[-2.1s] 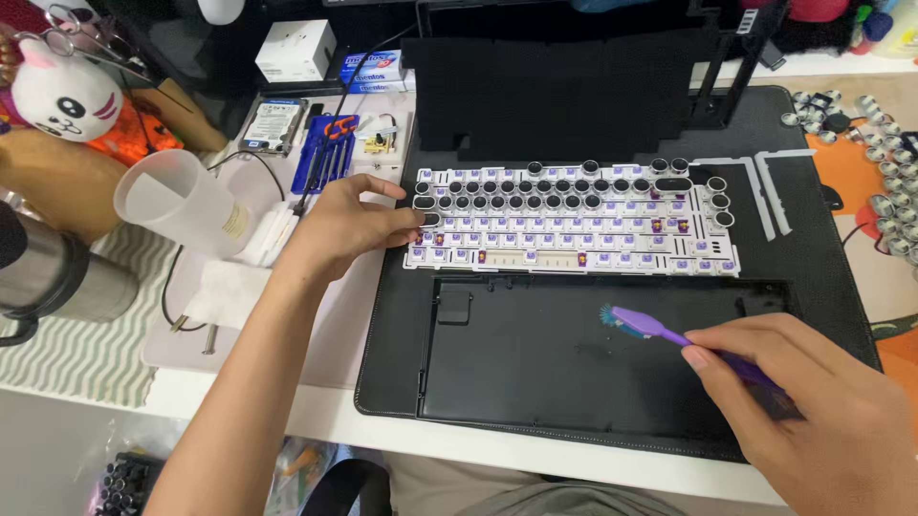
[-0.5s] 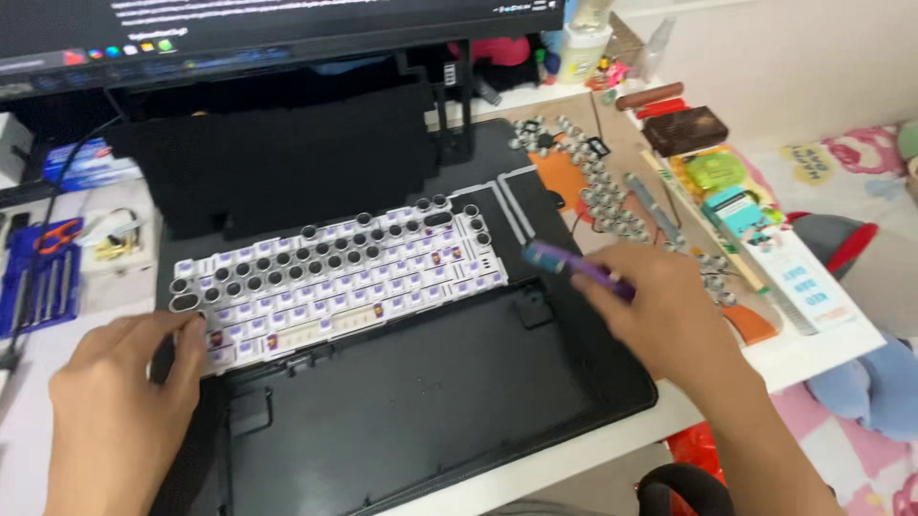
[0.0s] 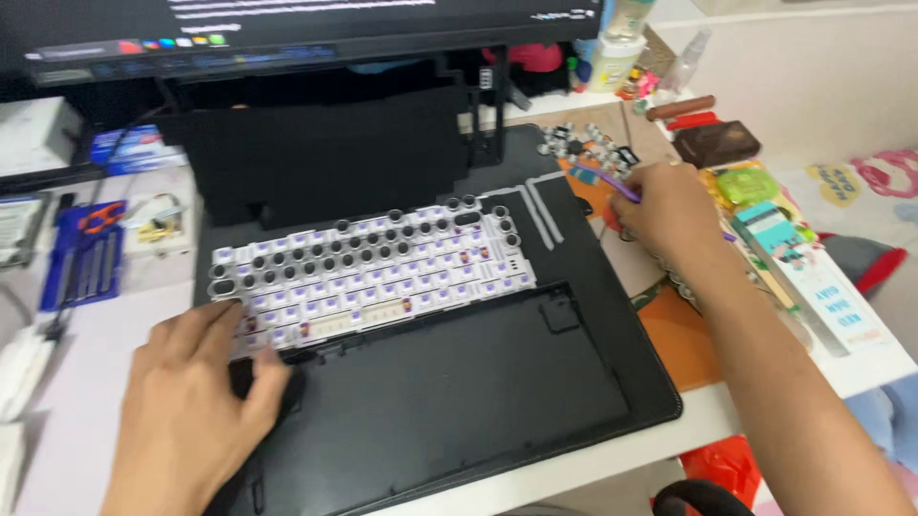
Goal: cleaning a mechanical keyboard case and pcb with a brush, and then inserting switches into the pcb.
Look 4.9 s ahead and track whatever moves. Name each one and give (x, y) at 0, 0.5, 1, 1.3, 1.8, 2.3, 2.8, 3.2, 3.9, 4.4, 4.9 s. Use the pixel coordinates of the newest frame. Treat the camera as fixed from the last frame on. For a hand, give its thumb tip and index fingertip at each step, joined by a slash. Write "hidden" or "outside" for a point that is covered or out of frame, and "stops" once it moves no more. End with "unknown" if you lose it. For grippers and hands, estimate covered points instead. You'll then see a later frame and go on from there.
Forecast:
purple toothbrush: (631, 195) (527, 345) (512, 394) (532, 388) (514, 404) (519, 391) (512, 395) (524, 380) (529, 382) (522, 390) (533, 370)
oval black keycap with silver rim: hidden (478, 343) (445, 389) (405, 387) (416, 388) (404, 380) (402, 399) (412, 377) (411, 370) (408, 382) (387, 362)
left hand: (260, 351)/(240, 310) (434, 400)/(404, 345) (454, 413)/(427, 383) (414, 403)/(409, 357) (424, 412)/(402, 337) (412, 407)/(391, 330) (427, 404)/(411, 348) (425, 399)/(412, 358) (408, 384)/(428, 336) (421, 394)/(457, 364) (389, 381)/(401, 333)
right hand: (614, 199)/(622, 201) (494, 344)/(478, 341) (466, 381)/(467, 393) (501, 379)/(474, 364) (477, 399)/(481, 389) (466, 405)/(465, 395) (470, 395)/(476, 391) (481, 380)/(490, 379) (489, 376)/(499, 381) (481, 382)/(487, 382) (492, 367)/(498, 366)

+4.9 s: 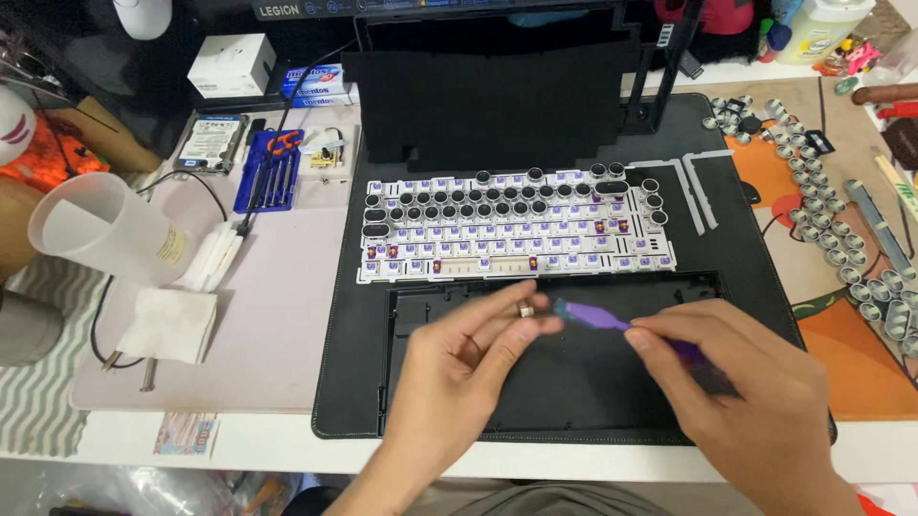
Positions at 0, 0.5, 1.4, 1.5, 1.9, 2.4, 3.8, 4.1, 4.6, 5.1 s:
purple toothbrush: (681, 348) (687, 351) (701, 379) (710, 379) (717, 381) (715, 386) (722, 392) (727, 390) (724, 389) (719, 393)
oval black keycap with silver rim: (525, 307) (500, 297) (593, 204) (601, 202) (598, 204) (619, 204) (622, 202) (617, 202) (600, 209) (613, 204)
left hand: (528, 324)/(541, 284) (499, 314)/(503, 273) (593, 200)/(594, 200) (601, 194)/(602, 198) (598, 195)/(601, 203) (627, 195)/(621, 194) (621, 197)/(620, 188) (615, 202)/(616, 187) (588, 211)/(624, 199) (620, 202)/(625, 202)
right hand: (633, 335)/(639, 336) (641, 331)/(650, 335) (636, 376)/(631, 369) (640, 379)/(637, 369) (649, 382)/(642, 367) (651, 386)/(643, 374) (649, 396)/(650, 390) (655, 392)/(652, 389) (650, 394)/(650, 388) (645, 398)/(644, 390)

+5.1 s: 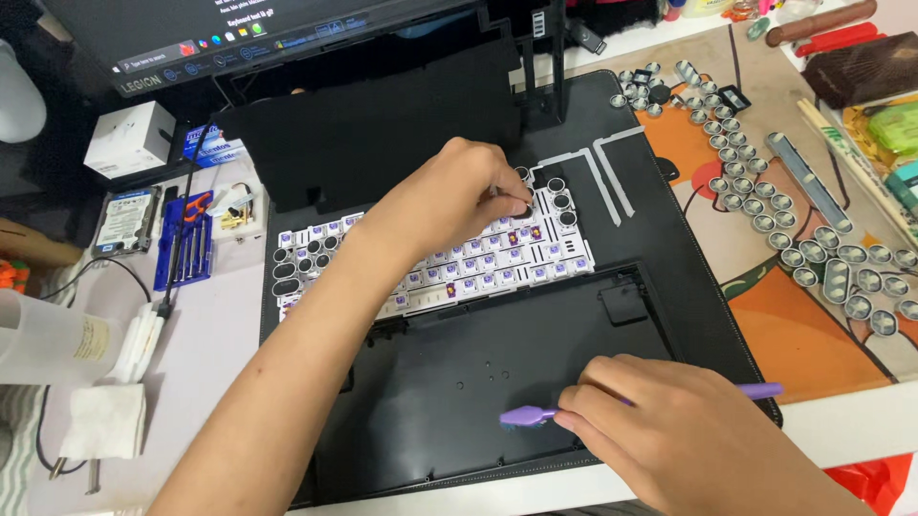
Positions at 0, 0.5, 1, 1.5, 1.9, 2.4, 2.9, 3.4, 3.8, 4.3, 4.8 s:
purple toothbrush: (641, 404) (668, 383) (608, 244) (589, 242) (591, 243) (696, 276) (716, 156) (717, 151) (684, 269) (559, 397) (567, 400)
round black keycap with silver rim: hidden hidden hidden hidden hidden hidden hidden hidden (570, 260) (433, 390) (442, 385)
left hand: (520, 212)/(526, 211) (524, 198)/(530, 206) (512, 215)/(502, 230) (499, 223)/(515, 207) (495, 221)/(504, 224) (471, 279)/(512, 252) unknown
right hand: (566, 423)/(569, 411) (621, 368)/(576, 347) (548, 221)/(535, 212) (539, 202)/(530, 214) (541, 211)/(535, 217) (621, 239)/(609, 221) (679, 109)/(664, 108) (694, 121)/(691, 134) (587, 256)/(584, 259) (495, 359)/(484, 383) (522, 395)/(541, 401)

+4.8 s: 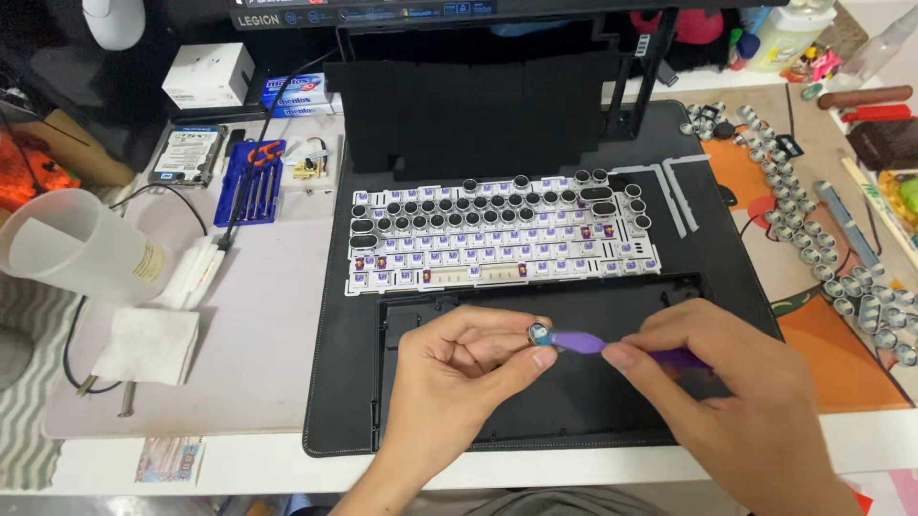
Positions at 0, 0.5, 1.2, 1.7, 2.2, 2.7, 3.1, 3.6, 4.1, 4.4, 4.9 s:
purple toothbrush: (660, 357) (674, 358) (672, 357) (663, 365) (660, 365) (669, 358) (708, 348) (719, 344) (716, 347) (725, 343) (730, 345)
round black keycap with silver rim: (539, 333) (555, 345) (551, 352) (537, 356) (540, 362) (546, 353) (523, 333) (478, 276) (435, 185) (450, 183) (449, 187)
left hand: (548, 360)/(538, 327) (557, 372)/(552, 336) (558, 378)/(555, 340) (550, 374)/(548, 342) (547, 383)/(546, 325) (548, 371)/(547, 337) (528, 349)/(534, 322) (482, 295)/(490, 264) (440, 193)/(442, 169) (453, 189)/(458, 162) (451, 190)/(452, 166)
right hand: (615, 350)/(631, 358) (617, 355)/(642, 354) (610, 365)/(631, 360) (603, 364)/(627, 352) (597, 374)/(615, 363) (598, 368)/(618, 356) (631, 362)/(656, 348) (641, 351)/(664, 341) (640, 355)/(661, 342) (644, 356)/(666, 340) (650, 359)/(670, 341)

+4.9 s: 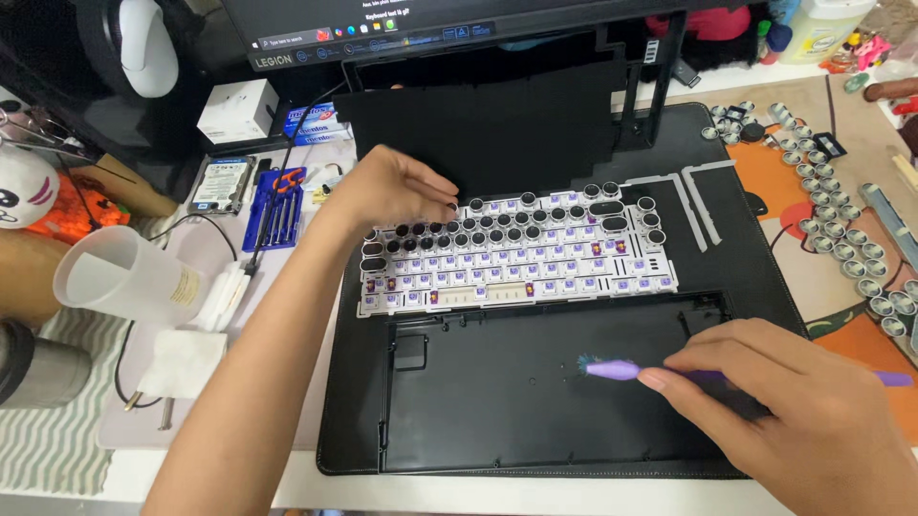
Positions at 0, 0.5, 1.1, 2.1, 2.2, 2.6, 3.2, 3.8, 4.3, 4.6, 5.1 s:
purple toothbrush: (743, 376) (808, 349) (855, 194) (707, 246) (680, 356) (656, 459) (678, 372) (681, 359) (686, 351) (673, 360) (692, 373)
round black keycap with silver rim: hidden hidden hidden hidden hidden (554, 390) (520, 364) (537, 378) (527, 362) (516, 359) (521, 352)
left hand: (456, 212)/(458, 188) (453, 209)/(462, 197) (443, 223)/(449, 195) (529, 343)/(548, 326) (545, 356)/(562, 339) (555, 399)/(567, 365) (533, 383)/(543, 348) (543, 390)/(549, 358) (533, 379)/(536, 346) (525, 369)/(525, 354) (525, 375)/(542, 334)
right hand: (655, 389)/(678, 370) (721, 369)/(739, 341) (810, 191)/(809, 179) (676, 225)/(669, 214) (643, 308)/(632, 292) (589, 421)/(589, 394) (623, 363)/(635, 365) (613, 351)/(630, 351) (613, 347)/(629, 342) (615, 346)/(624, 352) (638, 346)/(638, 356)

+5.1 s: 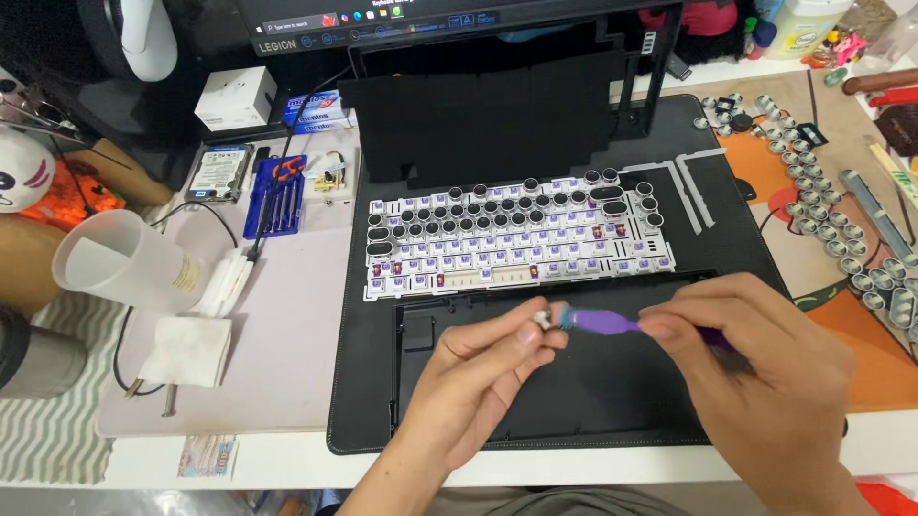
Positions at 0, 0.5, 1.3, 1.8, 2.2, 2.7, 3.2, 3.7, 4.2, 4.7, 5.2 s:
purple toothbrush: (703, 334) (637, 363) (688, 315) (680, 325) (685, 325) (710, 316) (745, 368) (736, 435) (756, 423) (787, 402) (714, 372)
round black keycap with silver rim: (542, 318) (519, 312) (439, 265) (401, 198) stops
round black knob cap: (740, 122) (740, 122) (740, 122) (740, 122) (740, 122) (740, 122) (740, 122) (740, 122) (703, 160) (647, 218) (570, 358)
left hand: (540, 346)/(554, 308) (526, 332)/(541, 309) (450, 278)/(423, 232) (403, 193)/(396, 194) (415, 197)/(414, 201) (386, 210)/(408, 209) (413, 199)/(429, 189) (724, 126)/(738, 107) (728, 128)/(754, 112) (652, 220)/(654, 200) (563, 378)/(560, 300)
right hand: (651, 312)/(651, 322) (604, 352)/(603, 351) (665, 306)/(677, 312) (656, 327)/(659, 317) (659, 324)/(661, 320) (684, 308)/(689, 307) (681, 373)/(690, 381) (663, 469)/(699, 463) (665, 412)/(697, 428) (703, 422)/(732, 425) (700, 367)/(700, 356)

